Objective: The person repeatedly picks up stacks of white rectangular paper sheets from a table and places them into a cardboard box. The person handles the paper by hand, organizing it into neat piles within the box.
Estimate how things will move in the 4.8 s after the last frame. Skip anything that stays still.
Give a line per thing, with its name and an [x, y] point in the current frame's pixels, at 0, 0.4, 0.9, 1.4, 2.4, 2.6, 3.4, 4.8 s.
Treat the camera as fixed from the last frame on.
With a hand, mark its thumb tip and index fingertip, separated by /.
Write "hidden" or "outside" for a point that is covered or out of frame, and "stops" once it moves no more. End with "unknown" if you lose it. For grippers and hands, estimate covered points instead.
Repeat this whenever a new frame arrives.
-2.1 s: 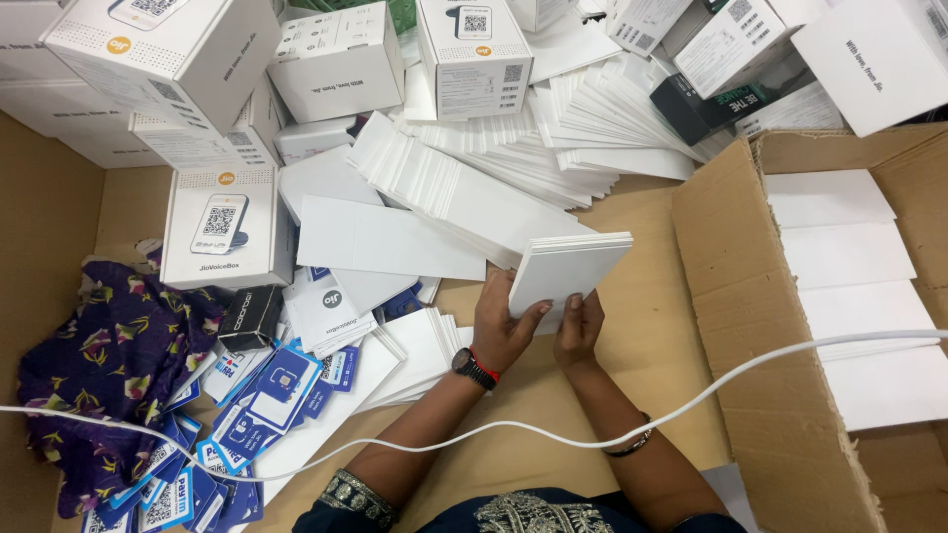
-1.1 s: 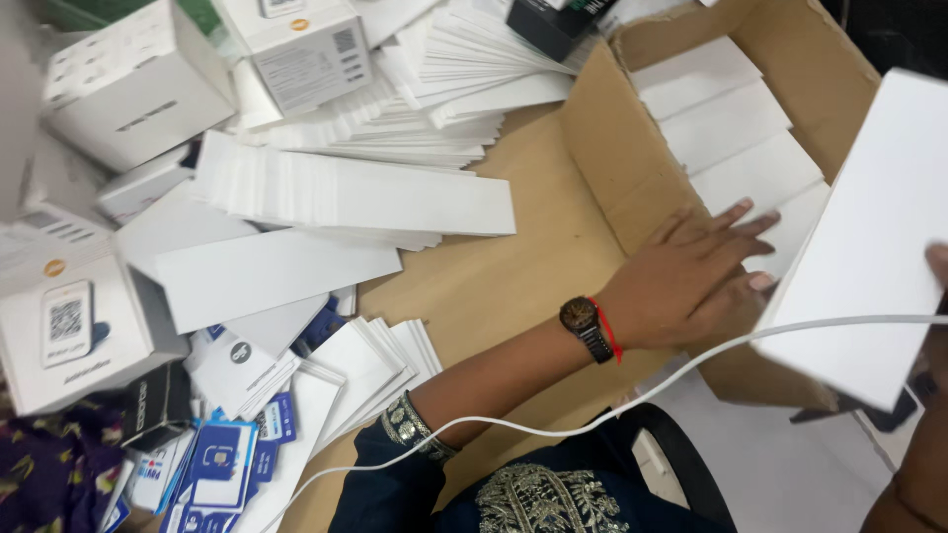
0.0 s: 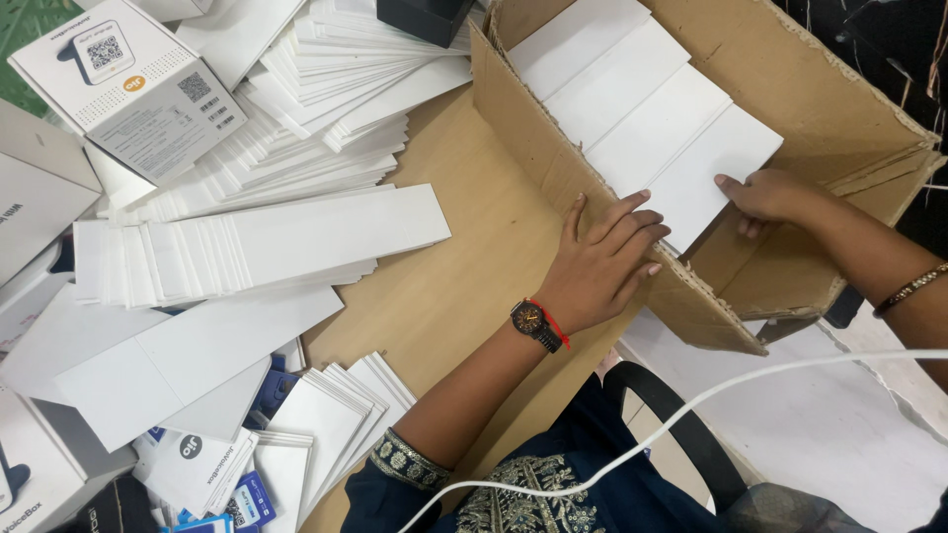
stack of white paper sheets: [341, 234] [341, 234] [341, 234] [334, 236] [337, 285] [335, 288] [327, 295] [417, 261]
left hand: [657, 265]/[663, 233] [668, 263]/[688, 217] [373, 292]/[371, 269] [310, 315]/[315, 292] [304, 319]/[321, 299] [304, 319]/[319, 301] [300, 322]/[317, 302] [400, 318]/[374, 300]
right hand: [719, 178]/[743, 218] [742, 146]/[758, 184] [399, 322]/[389, 311] [306, 275]/[297, 223] [303, 296]/[291, 267] [302, 290]/[291, 248] [308, 307]/[293, 275] [421, 285]/[406, 276]

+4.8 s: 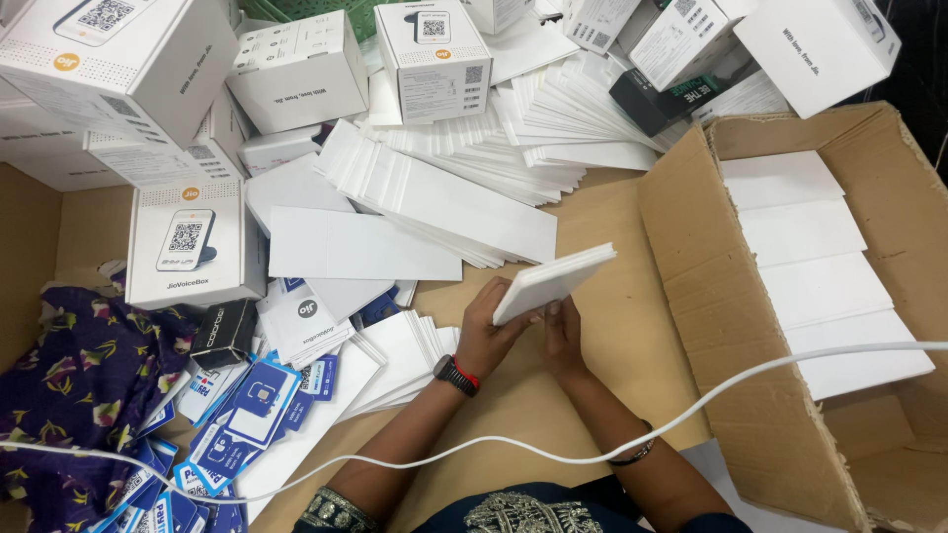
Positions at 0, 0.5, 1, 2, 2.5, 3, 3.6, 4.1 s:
stack of white paper sheets: [551, 286] [577, 297] [871, 407] [928, 430] [879, 438] [870, 411] stops
stack of white paper sheets: [481, 212] [481, 212] [481, 212] [481, 212] [481, 212] [481, 212] [486, 213] [457, 237]
left hand: [537, 317]/[526, 291] [568, 323]/[565, 303] [750, 357]/[767, 346] [812, 399]/[852, 374] [815, 403]/[850, 378] [811, 393]/[856, 370] [474, 272]/[468, 252] [459, 261]/[474, 269]
right hand: [554, 304]/[540, 291] [590, 325]/[583, 315] [916, 427]/[899, 414] outside [872, 438]/[894, 485] [925, 380]/[913, 395] [497, 233]/[514, 190] [481, 253]/[496, 209]

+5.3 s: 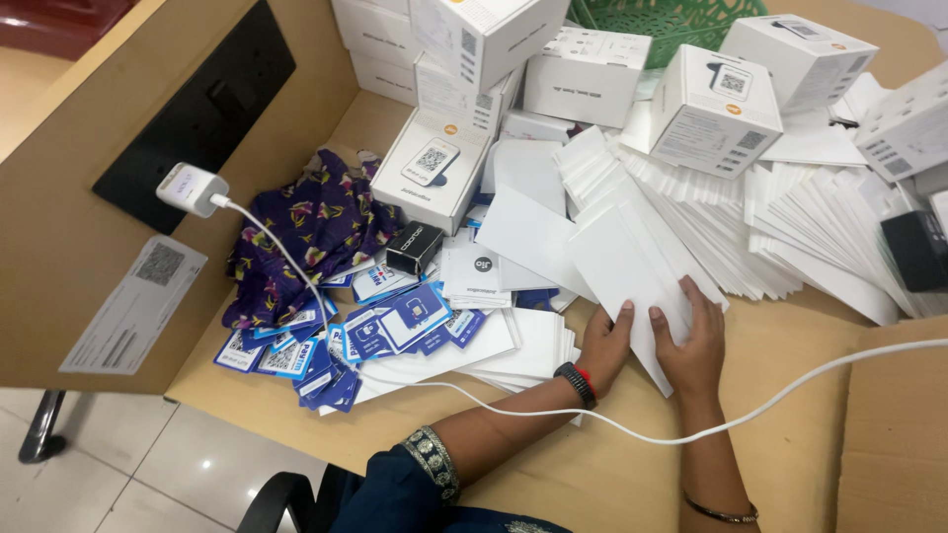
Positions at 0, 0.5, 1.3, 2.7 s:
stack of white paper sheets: [643, 289] [650, 294] [644, 302] [658, 338]
left hand: [628, 304]/[637, 299] [629, 307]/[638, 305] [623, 317]/[627, 308] [644, 322]/[638, 321]
right hand: [651, 311]/[689, 281] [654, 314]/[702, 284] [659, 316]/[715, 288] [668, 330]/[680, 319]

